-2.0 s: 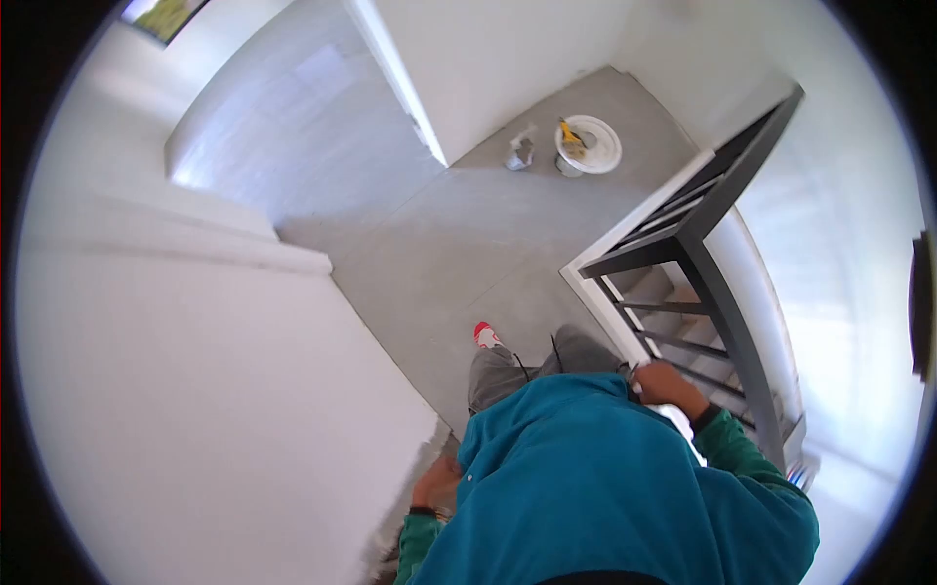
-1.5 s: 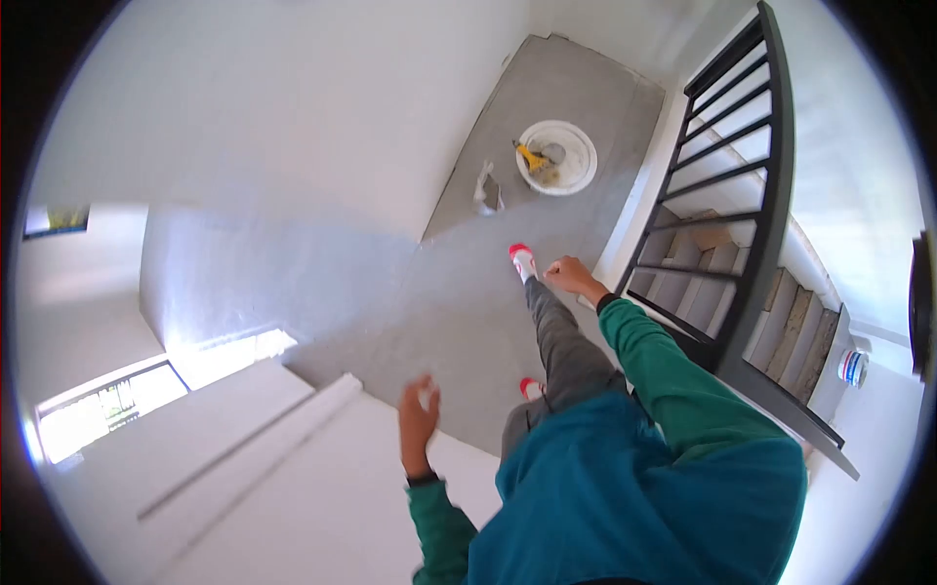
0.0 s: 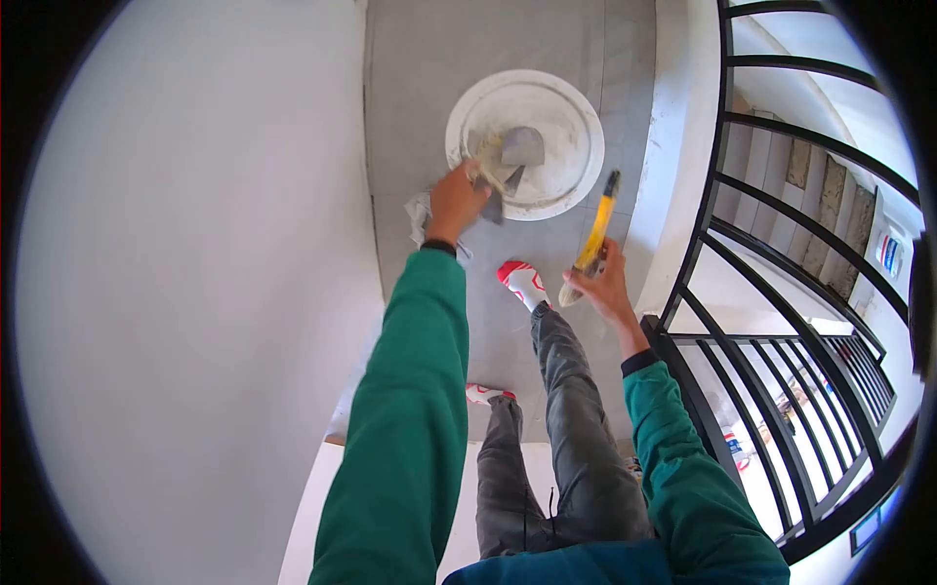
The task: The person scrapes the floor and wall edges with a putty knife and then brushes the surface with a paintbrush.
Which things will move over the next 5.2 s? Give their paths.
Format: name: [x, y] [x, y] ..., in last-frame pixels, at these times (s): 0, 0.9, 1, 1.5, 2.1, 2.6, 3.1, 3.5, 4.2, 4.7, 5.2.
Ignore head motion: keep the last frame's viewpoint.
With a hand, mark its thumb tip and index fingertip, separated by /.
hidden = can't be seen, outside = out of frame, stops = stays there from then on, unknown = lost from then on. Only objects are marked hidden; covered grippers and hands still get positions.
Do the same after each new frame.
yellow-handled paintbrush: [591, 246] [458, 555] [439, 551] [323, 537] [204, 477] [161, 473] [153, 456] [142, 463] [139, 463] [154, 446] [186, 436]
wide putty knife: [488, 197] [417, 579] [407, 576] [329, 568] hidden hidden hidden hidden hidden [184, 464] [196, 453]
left hand: [488, 194]/[471, 167] outside/[413, 574] [403, 580]/[400, 570] [325, 572]/[316, 559] [259, 515]/[254, 506] [207, 487]/[214, 483] [175, 474]/[182, 470] [171, 469]/[173, 466] [155, 478]/[155, 476] [183, 465]/[183, 462] [196, 452]/[197, 451]
right hand: [567, 271]/[596, 239] [466, 551]/[453, 543] [448, 549]/[437, 540] [327, 537]/[324, 527] [208, 481]/[206, 470] [163, 474]/[161, 468] [152, 456]/[150, 451] [141, 461]/[140, 460] [139, 462]/[139, 462] [156, 447]/[158, 445] [185, 432]/[186, 435]

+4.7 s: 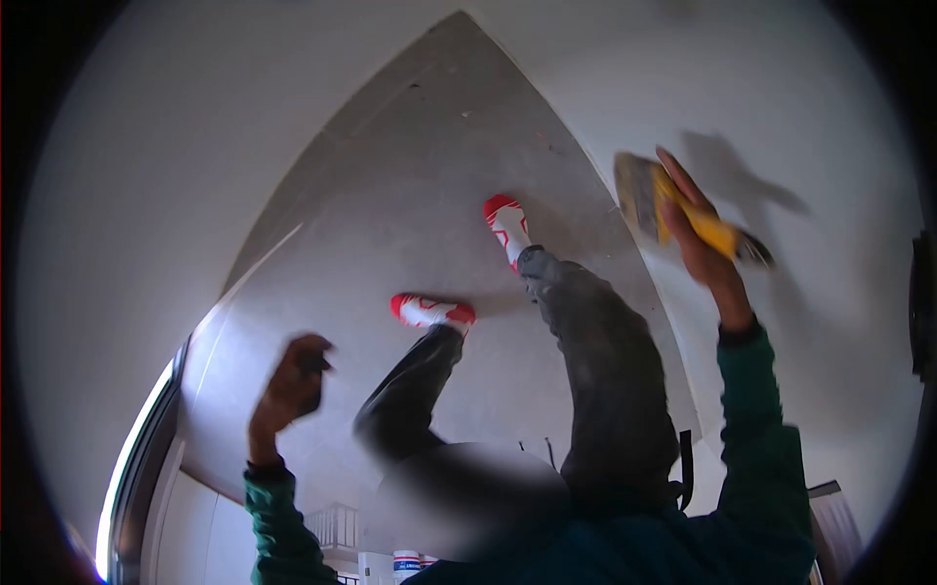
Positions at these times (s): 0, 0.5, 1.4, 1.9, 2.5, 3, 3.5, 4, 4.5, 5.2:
yellow-handled paintbrush: [688, 216] [424, 178] [459, 15] [454, 11] [332, 180] [375, 173] [353, 174] [518, 83] [528, 110] [451, 60]
wide putty knife: [313, 360] [311, 266] [287, 328] [286, 341] [282, 310] [285, 315] [280, 297] [286, 297] [284, 288] [281, 304]
left hand: [322, 386]/[327, 351] [316, 267]/[316, 244] [292, 320]/[283, 306] [290, 329]/[279, 314] [291, 309]/[279, 292] [293, 309]/[276, 293] [288, 293]/[273, 273] [292, 292]/[279, 274] [290, 286]/[276, 268] [288, 306]/[275, 286]
right hand: [660, 212]/[653, 172] [434, 183]/[429, 159] [455, 33]/[456, 17] [448, 34]/[449, 25] [358, 163]/[348, 156] [405, 163]/[399, 153] [375, 170]/[369, 161] [521, 86]/[513, 64] [542, 115]/[549, 97] [448, 83]/[453, 75]

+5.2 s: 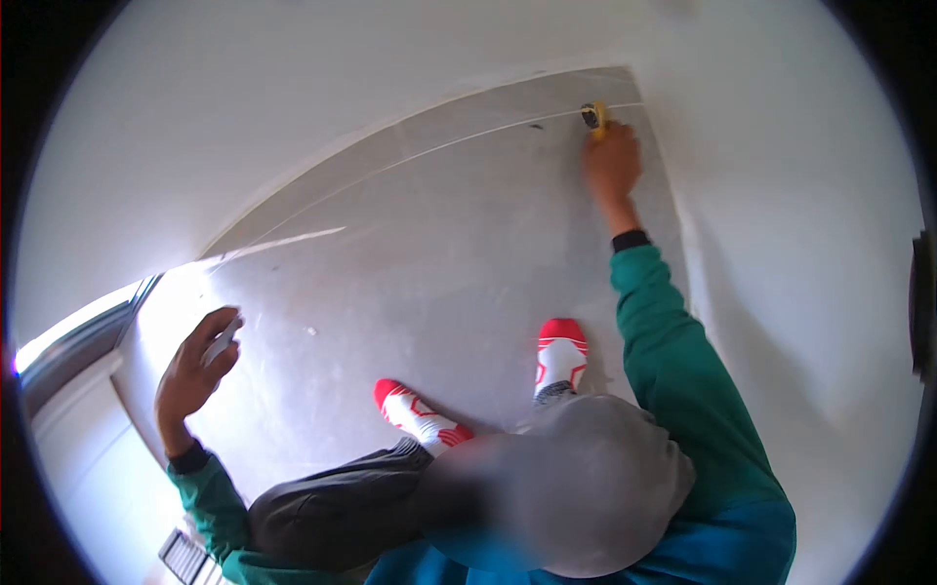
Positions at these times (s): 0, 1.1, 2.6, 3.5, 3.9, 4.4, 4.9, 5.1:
yellow-handled paintbrush: [596, 118] [666, 186] [538, 97] [238, 233] [557, 105] [429, 365] [472, 373] [472, 373]
wide putty knife: [223, 342] [232, 437] [241, 489] [227, 470] [256, 504] [310, 377] [608, 133] [569, 126]
left hand: [229, 351]/[227, 313] [241, 450]/[234, 410] [248, 497]/[237, 466] [234, 483]/[224, 450] [261, 508]/[253, 481] [312, 363]/[315, 334] [466, 220]/[442, 197] [427, 224]/[408, 207]
right hand: [578, 147]/[588, 140] [630, 201]/[645, 206] [483, 99]/[492, 96] [240, 246]/[246, 213] [516, 94]/[527, 89] [426, 371]/[430, 349] [596, 129]/[607, 126] [568, 118]/[579, 112]

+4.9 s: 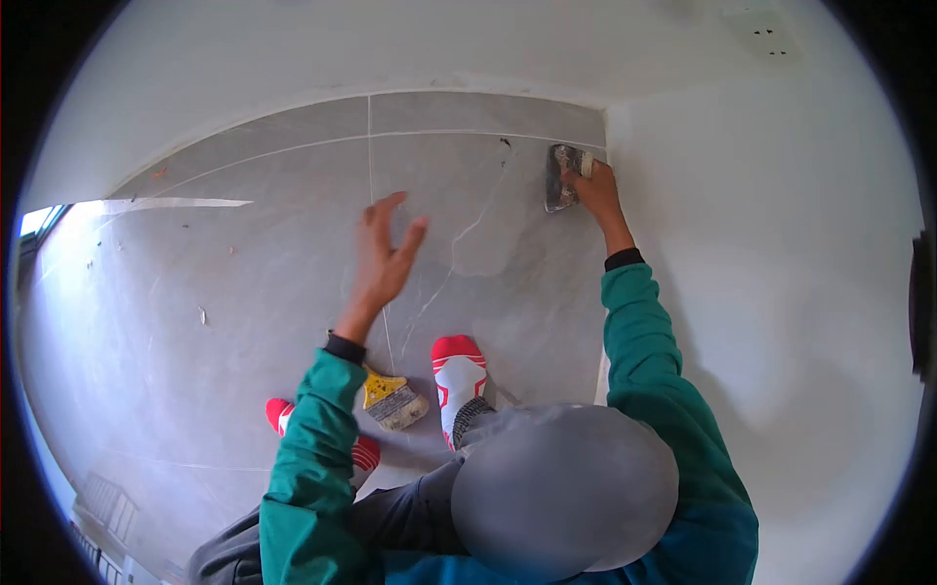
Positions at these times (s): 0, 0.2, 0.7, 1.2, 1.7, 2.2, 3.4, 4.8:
wide putty knife: [565, 175] [531, 160] [521, 158] [529, 185] [546, 171] [512, 175] [505, 163] [528, 165]
left hand: [421, 224]/[399, 195] [371, 221]/[356, 197] [376, 219]/[360, 196] [451, 181]/[448, 168] [454, 192]/[456, 164] [453, 192]/[454, 164] unknown
right hand: [557, 169]/[565, 169] [535, 152]/[544, 150] [517, 150]/[528, 152] [524, 177]/[521, 175] [543, 162]/[549, 160] [518, 161]/[530, 152] [514, 179]/[507, 166] [517, 160]/[506, 162]

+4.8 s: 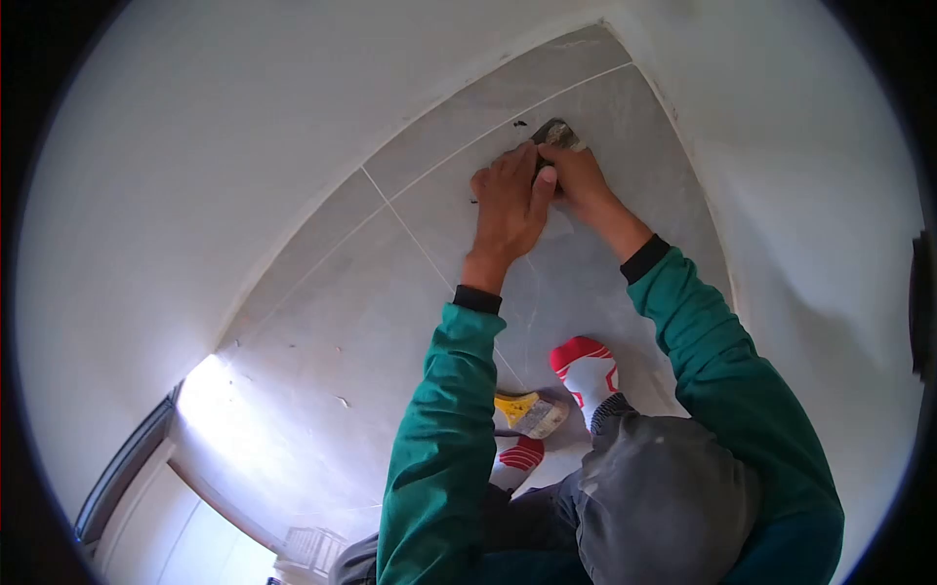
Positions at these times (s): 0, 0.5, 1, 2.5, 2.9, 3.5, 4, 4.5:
wide putty knife: [558, 142] [556, 136] [552, 147] [600, 156] [648, 153] [618, 163] [599, 190] [598, 176]
left hand: [552, 174]/[537, 150] [529, 158]/[533, 137] [518, 153]/[515, 128] [465, 222]/[465, 207] [442, 240]/[439, 226] [490, 257]/[491, 240] [551, 261]/[554, 239] [551, 259]/[553, 236]
right hand: [541, 145]/[534, 150] [523, 142]/[524, 146] [540, 141]/[534, 145] [593, 164]/[603, 157] [640, 148]/[647, 140] [620, 153]/[626, 138] [616, 204]/[606, 181] [614, 192]/[603, 171]

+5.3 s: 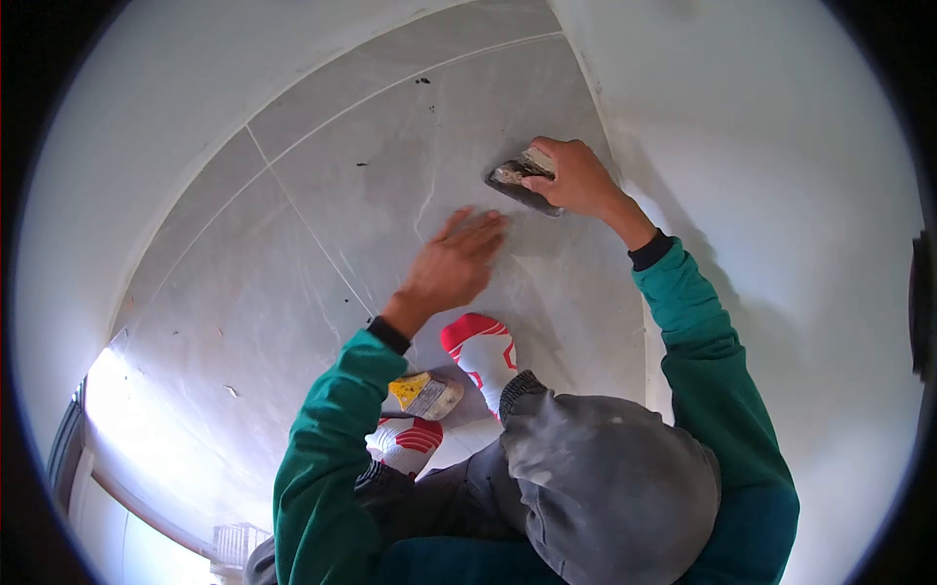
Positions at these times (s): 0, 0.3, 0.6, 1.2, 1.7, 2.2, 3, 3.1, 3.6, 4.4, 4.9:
wide putty knife: [527, 180] [538, 116] [528, 119] [532, 152] [527, 150] [526, 153] [571, 167] [576, 168] [578, 168] [551, 134] [458, 75]
left hand: [491, 272]/[503, 237] [466, 251]/[476, 226] [470, 233]/[474, 207] [505, 177]/[503, 146] [539, 193]/[509, 138] [541, 195]/[509, 139] [499, 131]/[497, 124] [501, 123]/[498, 119] [496, 118]/[491, 114] [433, 147]/[426, 104] [393, 290]/[397, 231]
right hand: [536, 161]/[547, 133] [539, 111]/[550, 104] [527, 121]/[537, 96] [537, 140]/[535, 145] [521, 143]/[509, 145] [516, 140]/[506, 147] [572, 162]/[572, 158] [580, 163]/[581, 161] [581, 163]/[583, 159] [557, 125]/[557, 122] [421, 74]/[453, 75]

